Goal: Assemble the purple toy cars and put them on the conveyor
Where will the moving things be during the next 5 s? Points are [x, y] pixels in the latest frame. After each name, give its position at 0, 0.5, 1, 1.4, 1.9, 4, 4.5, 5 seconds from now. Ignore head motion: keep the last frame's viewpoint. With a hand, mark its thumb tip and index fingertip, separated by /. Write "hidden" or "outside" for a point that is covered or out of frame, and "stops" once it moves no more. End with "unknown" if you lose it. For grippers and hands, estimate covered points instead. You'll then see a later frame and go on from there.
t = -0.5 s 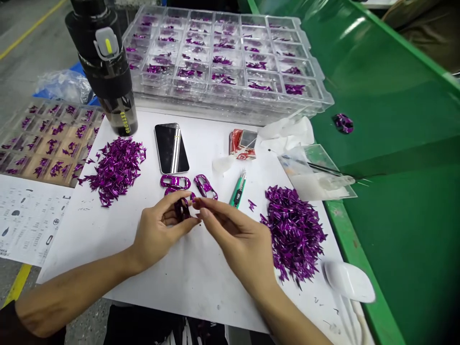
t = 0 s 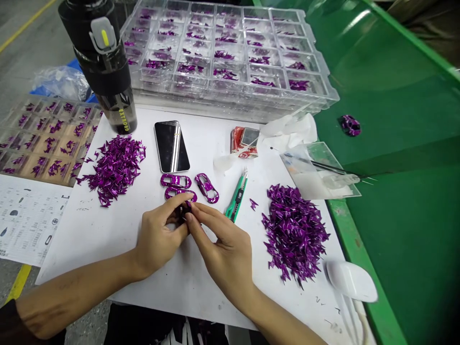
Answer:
purple toy car body: [183, 212] [182, 215] [199, 260] [206, 276] outside [185, 310] [196, 241] [190, 235]
thin metal needle tool: [338, 172] [338, 172] [338, 172] [338, 172] [338, 172] [338, 172] [312, 193] [266, 232]
left hand: [192, 219]/[192, 196] [193, 223]/[188, 183] [206, 265]/[212, 222] [200, 281]/[218, 234] outside [197, 330]/[203, 310] [201, 250]/[208, 227] [190, 239]/[203, 223]
right hand: [190, 216]/[184, 209] [189, 218]/[182, 199] [211, 270]/[207, 244] [216, 285]/[221, 268] outside/[188, 335] unknown

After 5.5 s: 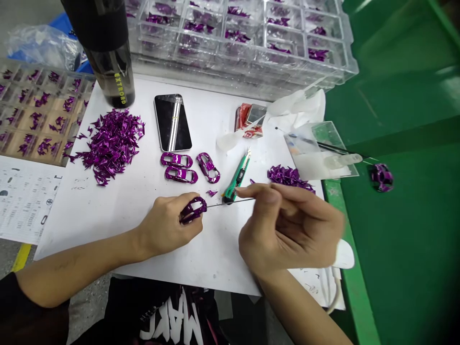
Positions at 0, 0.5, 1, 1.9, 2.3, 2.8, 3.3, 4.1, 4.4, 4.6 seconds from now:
white glue bottle: [229, 140] [229, 140] [229, 140] [229, 140] [229, 140] [229, 140] [239, 141] [266, 256] [266, 255] [267, 251]
purple toy car body: [193, 210] [192, 209] [194, 213] [218, 233] outside hidden hidden hidden hidden hidden
purple toy car body: [380, 176] [380, 176] [380, 176] [380, 176] [380, 176] outside [188, 207] [189, 195] stops
thin metal needle tool: [234, 202] [228, 198] [453, 150] [341, 145] stops
left hand: [197, 213]/[204, 203] [203, 215]/[202, 212] [209, 221]/[203, 209] [219, 246]/[219, 211] [217, 225]/[219, 197] [222, 223]/[224, 208] [210, 197]/[199, 177] [212, 208]/[197, 171] stops
right hand: [257, 191]/[268, 186] [245, 192]/[251, 187] outside [218, 251]/[224, 234] outside [398, 219]/[414, 216] [236, 132]/[247, 127] [252, 239]/[272, 276] [248, 229]/[253, 256] [249, 227]/[247, 250]

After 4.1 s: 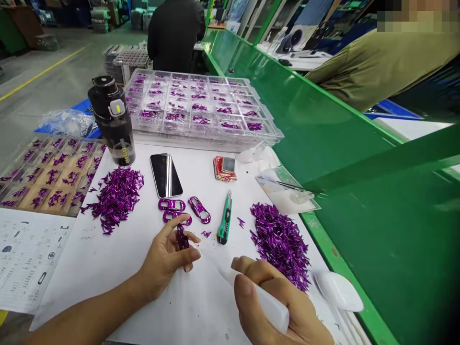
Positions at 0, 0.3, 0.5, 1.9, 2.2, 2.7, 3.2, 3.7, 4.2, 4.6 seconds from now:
white glue bottle: [259, 299] [258, 297] [258, 293] [210, 190] stops
purple toy car body: [183, 239] [183, 242] [184, 241] [186, 245] [181, 239] [181, 242] [182, 247] [186, 249] outside outside
small purple plastic part: hidden hidden hidden [246, 214] [195, 221] [187, 228] hidden hidden hidden hidden
left hand: [202, 250]/[188, 216] [202, 250]/[189, 216] [201, 250]/[190, 217] [198, 239]/[188, 224] [177, 218]/[180, 210] [182, 222]/[186, 219] [183, 222]/[185, 221] [189, 241]/[195, 233] outside/[187, 337] outside
right hand: [234, 276]/[254, 310] [230, 267]/[238, 293] [230, 265]/[233, 288] [243, 219]/[243, 217] [205, 231]/[198, 226] [196, 241]/[187, 228] [179, 243]/[180, 228] [191, 249]/[185, 242] outside/[199, 341] outside

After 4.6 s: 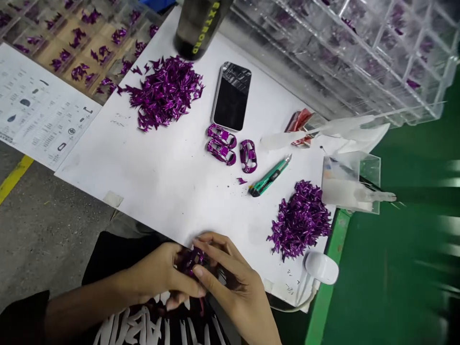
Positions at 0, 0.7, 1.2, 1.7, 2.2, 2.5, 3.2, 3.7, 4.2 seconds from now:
white glue bottle: [277, 141] [277, 141] [277, 141] [294, 143] [350, 259] [302, 250] [313, 240] [366, 241] [287, 143]
purple toy car body: [191, 262] [188, 254] [185, 259] [247, 195] [248, 171] [250, 172] [247, 169] [244, 170] [242, 173]
left hand: [207, 294]/[197, 280] [204, 277]/[203, 260] [204, 283]/[206, 267] [284, 205]/[264, 188] [291, 197]/[263, 151] [290, 202]/[267, 149] [289, 195]/[267, 151] [282, 188]/[264, 147] [279, 181]/[260, 163]
right hand: [197, 264]/[193, 243] [192, 193]/[189, 208] [194, 195]/[189, 208] [334, 120]/[317, 125] [400, 225]/[389, 260] [320, 228]/[309, 254] [313, 216]/[299, 241] outside/[385, 222] [307, 137]/[302, 147]

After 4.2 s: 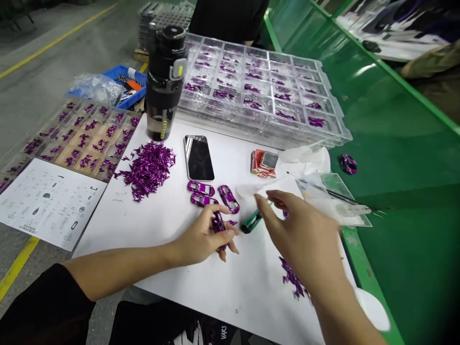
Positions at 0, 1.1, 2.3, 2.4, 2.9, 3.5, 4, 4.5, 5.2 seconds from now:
purple toy car body: [218, 226] [214, 214] [239, 234] [237, 234] [239, 232] [238, 230] [242, 231] [238, 244] [232, 237]
thin metal needle tool: [349, 200] [349, 200] [349, 200] [349, 200] [349, 200] [349, 200] [349, 200] [365, 200] [251, 222]
small purple plastic part: hidden [233, 207] [218, 211] [217, 212] [222, 217] hidden hidden hidden hidden
left hand: [243, 233]/[230, 214] [234, 215]/[220, 189] [228, 225]/[222, 205] [228, 225]/[224, 203] [227, 226]/[218, 192] [223, 226]/[220, 202] [235, 241]/[221, 193] [233, 245]/[235, 233] [216, 236]/[229, 226]
right hand: [250, 192]/[256, 195] [237, 208]/[240, 208] [220, 222]/[215, 215] [223, 223]/[216, 220] [224, 226]/[221, 225] [225, 228]/[222, 223] [225, 227]/[218, 207] [400, 210]/[397, 202] [265, 222]/[270, 212]

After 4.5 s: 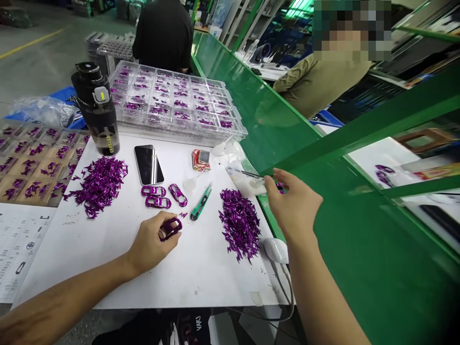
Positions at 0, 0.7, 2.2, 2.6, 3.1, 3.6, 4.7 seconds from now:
white glue bottle: [190, 184] [190, 184] [190, 184] [190, 184] [190, 184] [190, 184] [223, 201]
purple toy car body: [170, 228] [169, 224] [176, 235] [191, 234] [223, 254] outside hidden
purple toy car body: [280, 187] [280, 187] [280, 187] [280, 187] [280, 187] [315, 226] [172, 227]
thin metal needle tool: [255, 175] [188, 210] [282, 178] [257, 176] stops
left hand: [178, 233]/[179, 222] [168, 230]/[176, 217] [182, 239]/[187, 224] [186, 236]/[186, 217] [196, 274]/[198, 228] [197, 249]/[199, 233] [182, 221]/[176, 202]
right hand: [268, 177]/[267, 173] [194, 206]/[194, 197] [300, 170]/[298, 168] [211, 237]/[206, 226] [225, 259]/[225, 246] [312, 222]/[311, 230] [226, 184]/[213, 193]

